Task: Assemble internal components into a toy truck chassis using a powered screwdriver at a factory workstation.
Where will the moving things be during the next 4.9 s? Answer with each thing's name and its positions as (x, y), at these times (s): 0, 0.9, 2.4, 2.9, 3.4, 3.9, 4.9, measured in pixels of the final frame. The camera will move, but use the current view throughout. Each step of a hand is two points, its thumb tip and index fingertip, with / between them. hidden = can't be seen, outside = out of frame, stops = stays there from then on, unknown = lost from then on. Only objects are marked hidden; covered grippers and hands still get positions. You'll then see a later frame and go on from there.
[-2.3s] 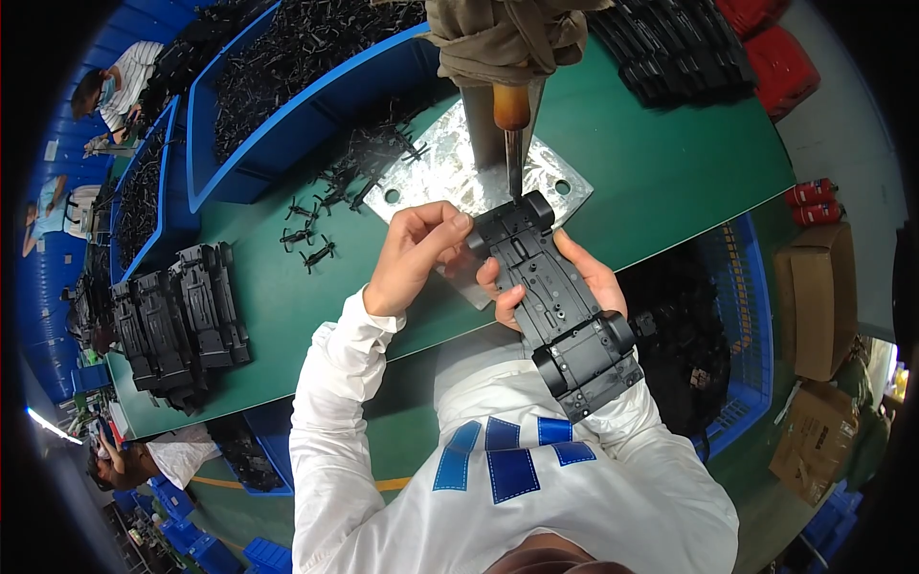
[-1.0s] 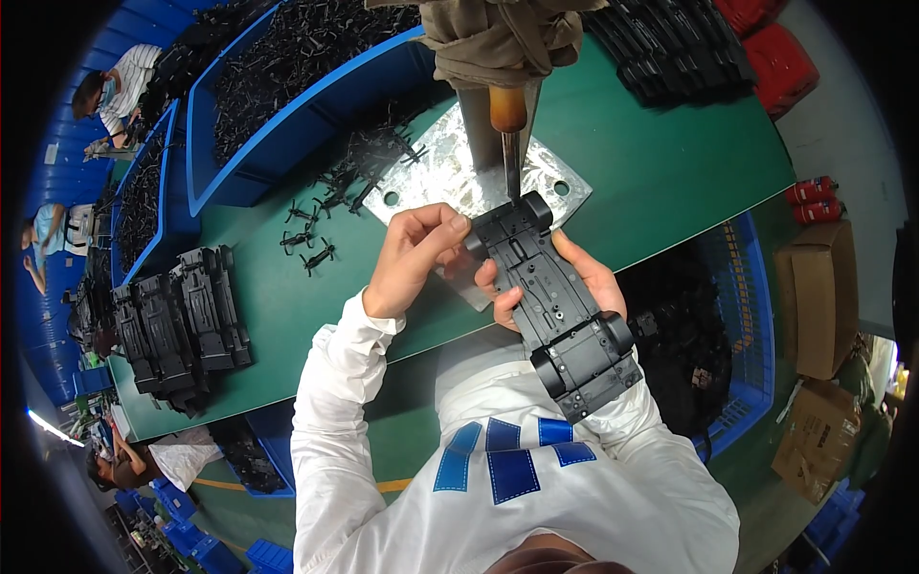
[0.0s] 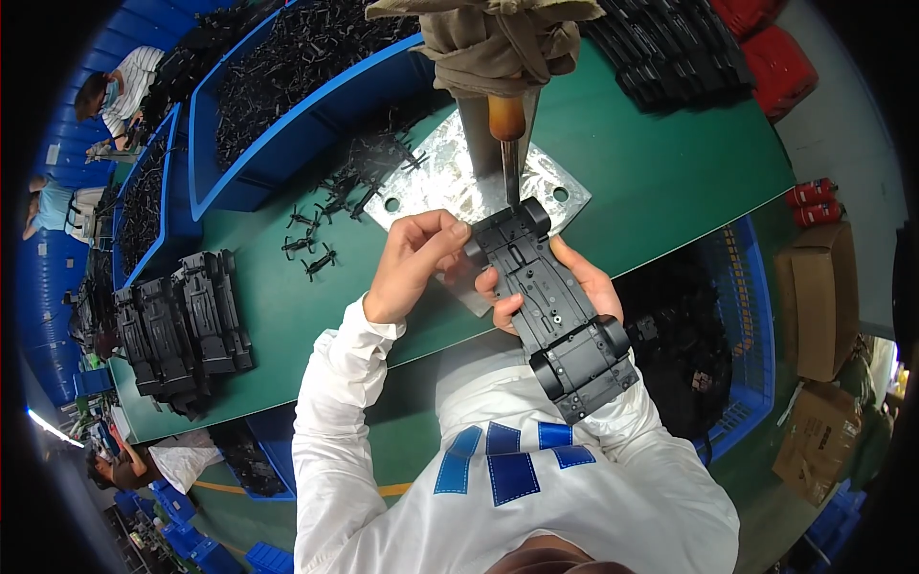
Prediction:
left hand: (462, 224)/(460, 249) (463, 226)/(461, 249) (495, 241)/(491, 241) stops
right hand: (556, 233)/(502, 235) (559, 234)/(504, 238) (583, 237)/(528, 230) stops

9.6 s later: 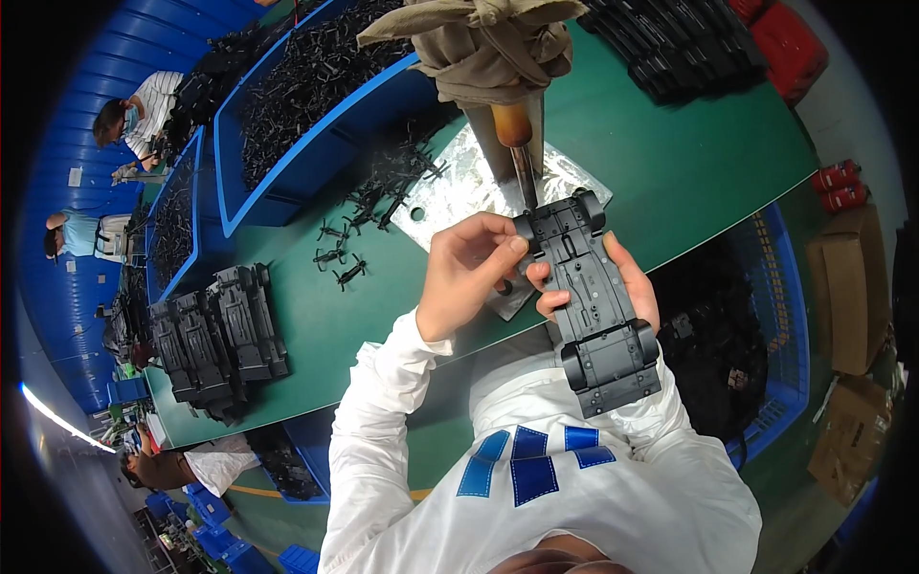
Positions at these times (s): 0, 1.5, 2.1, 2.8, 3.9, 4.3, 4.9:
black toy truck chassis with wheels: (590, 298) (581, 294) (579, 279) (575, 271) stops
left hand: (521, 242)/(519, 240) (513, 234)/(508, 238) (507, 221)/(490, 217) (501, 208)/(488, 206) (501, 214)/(481, 216) (504, 214)/(481, 217) (502, 210)/(486, 211)
right hand: (608, 232)/(551, 228) (598, 231)/(538, 232) (589, 217)/(539, 217) (589, 208)/(533, 206) unknown

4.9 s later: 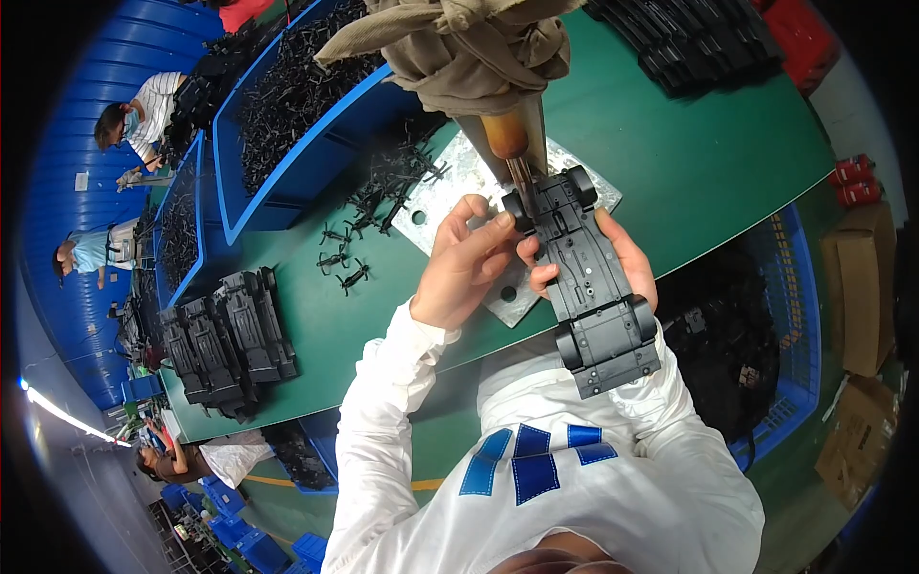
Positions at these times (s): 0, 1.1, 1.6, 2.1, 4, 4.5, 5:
black toy truck chassis with wheels: (583, 278) (584, 278) (585, 279) (583, 277) (568, 291) (565, 290) (549, 290)
left hand: (505, 215)/(488, 216) (505, 212)/(493, 212) (506, 212)/(495, 213) (503, 211)/(493, 212) (497, 233)/(495, 201) (494, 232)/(489, 199) (481, 229)/(476, 198)

